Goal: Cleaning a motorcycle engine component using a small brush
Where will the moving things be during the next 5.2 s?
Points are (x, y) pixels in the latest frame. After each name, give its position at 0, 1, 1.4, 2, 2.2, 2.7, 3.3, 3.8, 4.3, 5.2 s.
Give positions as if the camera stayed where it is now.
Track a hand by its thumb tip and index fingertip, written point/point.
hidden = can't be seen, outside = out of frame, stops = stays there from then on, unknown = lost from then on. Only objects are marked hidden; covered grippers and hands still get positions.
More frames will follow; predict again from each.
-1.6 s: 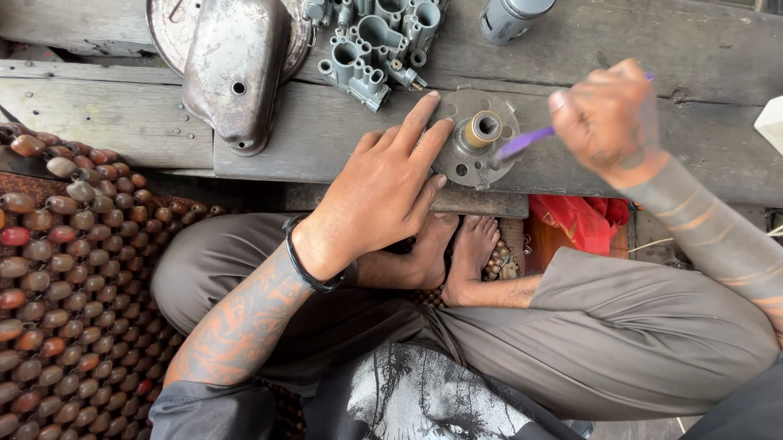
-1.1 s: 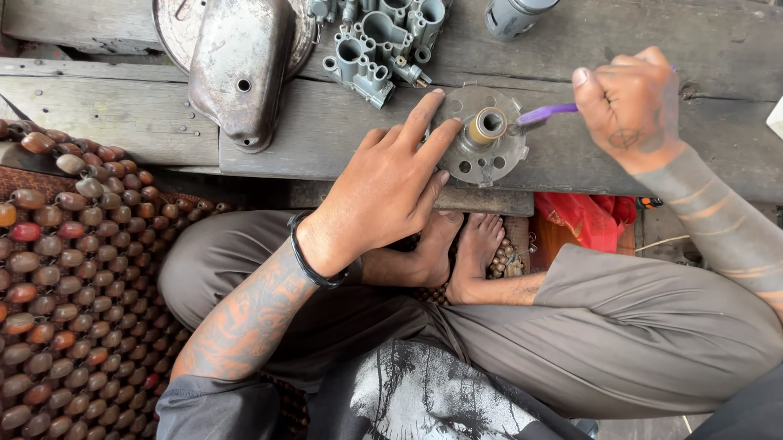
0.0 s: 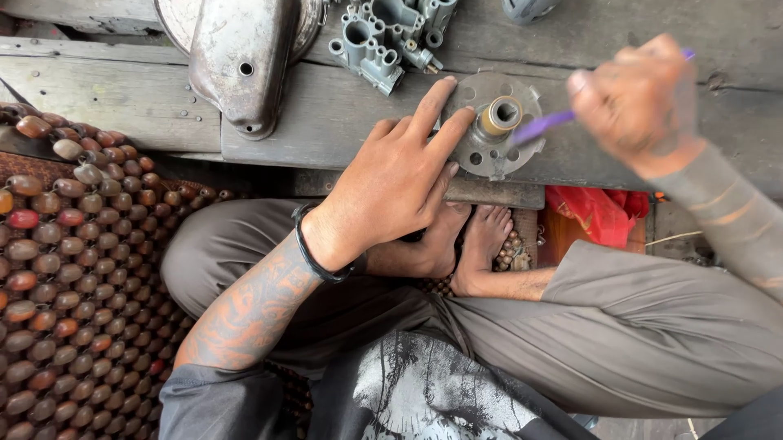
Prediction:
purple toothbrush: (573, 115) (588, 101) (569, 125) (580, 114) (592, 102) (568, 133) (565, 137) (584, 110) (590, 107) (592, 103)
left hand: (449, 168)/(466, 108) (448, 170)/(465, 110) (448, 170)/(465, 110) (446, 169)/(467, 111) (445, 168)/(468, 111) (446, 166)/(468, 110) (445, 167)/(466, 110) (447, 167)/(466, 110) (446, 167)/(466, 110) (434, 175)/(464, 109)
right hand: (577, 78)/(607, 119) (591, 69)/(615, 113) (579, 85)/(604, 125) (590, 78)/(609, 122) (595, 72)/(616, 118) (575, 91)/(600, 127) (573, 93)/(600, 130) (586, 77)/(608, 118) (589, 79)/(610, 119) (592, 71)/(608, 112)

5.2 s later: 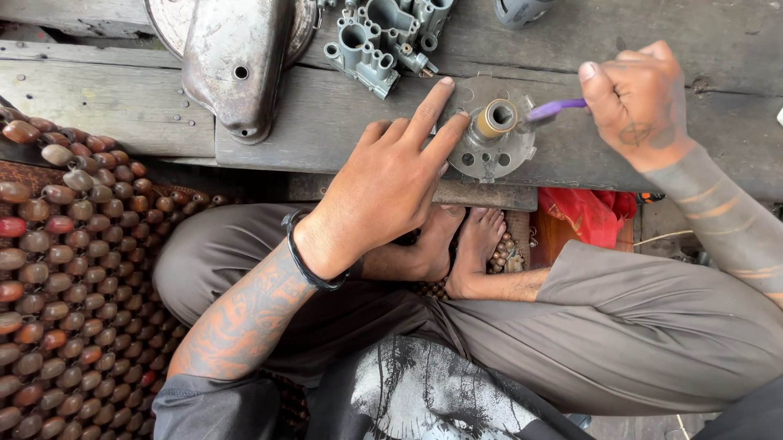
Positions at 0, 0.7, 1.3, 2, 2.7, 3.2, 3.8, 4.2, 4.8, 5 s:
purple toothbrush: (584, 104) (565, 125) (566, 125) (568, 129) (589, 98) (567, 134) (571, 127) (591, 103) (585, 109) (579, 112)
right hand: (583, 73)/(599, 113) (575, 83)/(593, 122) (575, 85)/(595, 127) (573, 90)/(590, 126) (590, 70)/(615, 113) (569, 94)/(597, 126) (574, 91)/(596, 122) (590, 75)/(604, 117) (585, 80)/(603, 116) (581, 82)/(605, 124)

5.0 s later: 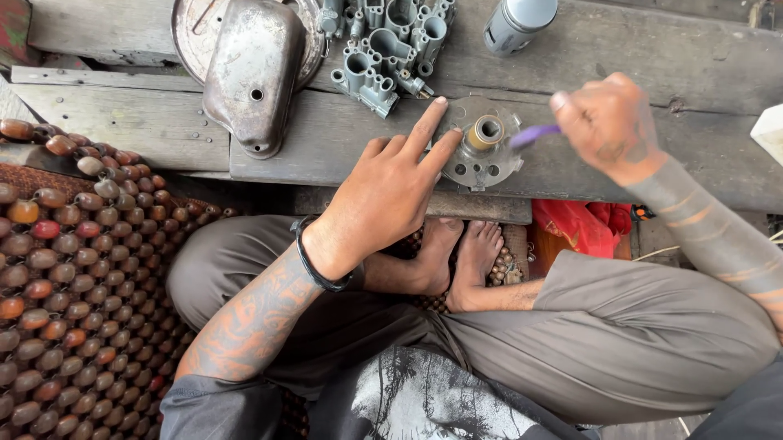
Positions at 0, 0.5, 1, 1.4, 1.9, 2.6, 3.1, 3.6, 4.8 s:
purple toothbrush: (560, 127) (549, 146) (554, 142) (560, 132) (552, 150) (567, 122) (548, 144) (554, 139) (552, 172)
left hand: (425, 185)/(451, 128) (424, 184)/(451, 128) (426, 183)/(451, 127) (424, 184)/(452, 128) (422, 184)/(452, 128) (424, 183)/(451, 128) (423, 186)/(452, 127) (424, 184)/(451, 129) (462, 207)/(445, 115)
right hand: (559, 101)/(584, 137) (550, 113)/(575, 142) (555, 108)/(577, 149) (559, 104)/(574, 136) (552, 114)/(570, 143) (560, 100)/(573, 140) (545, 113)/(564, 143) (553, 106)/(570, 137) (562, 176)/(557, 175)

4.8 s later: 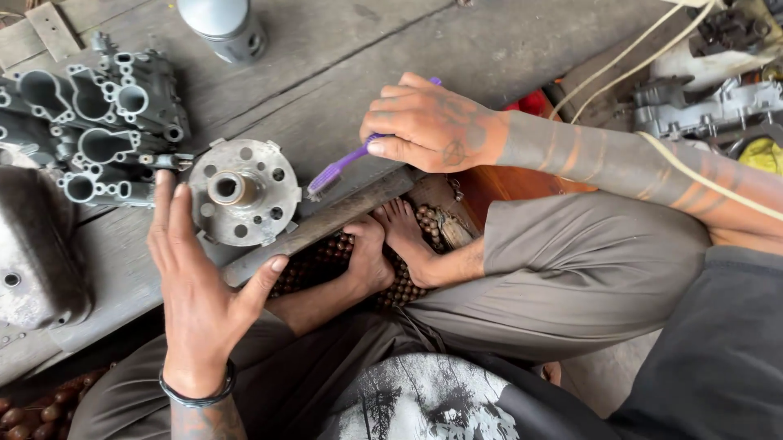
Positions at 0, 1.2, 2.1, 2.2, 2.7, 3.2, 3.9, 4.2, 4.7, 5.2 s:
purple toothbrush: (366, 149) (339, 139) (314, 129) (311, 166) (317, 140) (316, 105) (317, 152) (318, 153) (324, 145) (324, 118)
left hand: (288, 257)/(185, 190) (273, 244)/(170, 184) (276, 247)/(161, 187) stops
right hand: (375, 149)/(376, 147) (341, 128)/(347, 130) (320, 132)/(324, 126) (316, 150)/(318, 142) (321, 129)/(331, 115) (318, 112)/(330, 101) (320, 137)/(329, 123) (323, 139)/(330, 126) (326, 127)/(336, 120) (326, 112)/(337, 103)

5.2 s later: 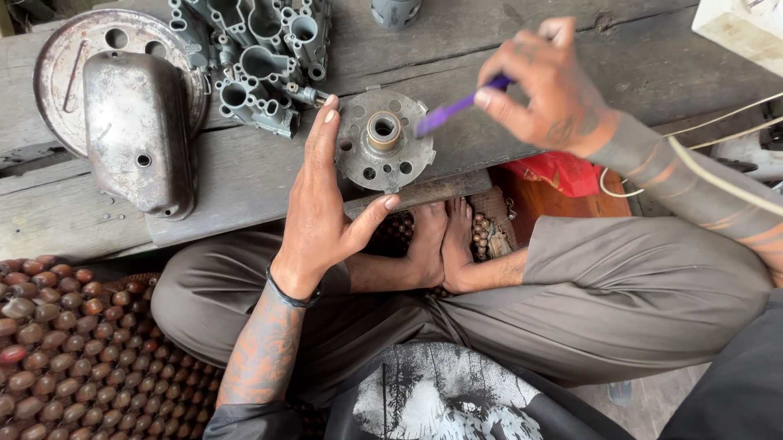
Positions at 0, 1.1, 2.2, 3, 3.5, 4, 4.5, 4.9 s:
purple toothbrush: (471, 99) (469, 102) (472, 95) (473, 94) (468, 101) (463, 120) (464, 120) (466, 104)
right hand: (477, 93)/(487, 89) (473, 97)/(485, 95) (477, 94)/(486, 91) (476, 95)/(485, 94) (476, 100)/(485, 100) (473, 111)/(481, 108) (473, 111)/(484, 107) (471, 107)/(482, 101)

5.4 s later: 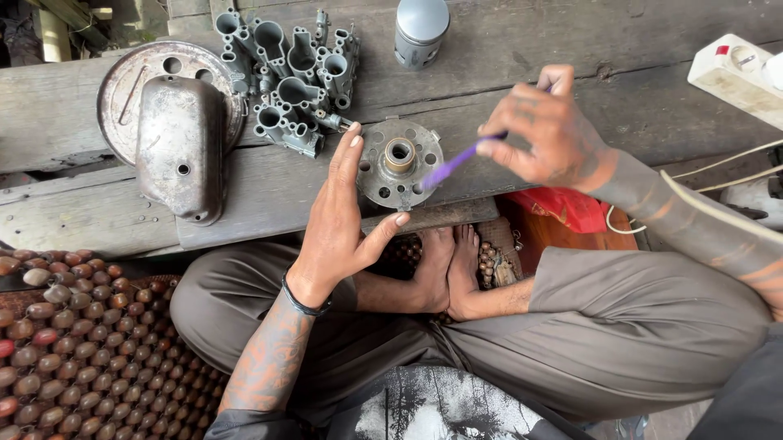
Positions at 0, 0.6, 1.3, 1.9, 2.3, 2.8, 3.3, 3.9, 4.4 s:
purple toothbrush: (472, 150) (473, 144) (481, 135) (483, 140) (470, 155) (472, 152) (484, 122) (482, 124) (465, 141)
left hand: (406, 215)/(359, 138) (406, 215)/(358, 137) (395, 218)/(341, 139) (396, 217)/(344, 138) (402, 220)/(343, 137) (407, 218)/(344, 136) (402, 217)/(347, 137) stops
right hand: (478, 141)/(490, 138) (481, 143)/(492, 137) (485, 132)/(497, 128) (488, 135)/(498, 134) (481, 147)/(491, 142) (482, 146)/(492, 142) (483, 125)/(490, 130) (479, 123)/(489, 118) (472, 134)/(480, 135)

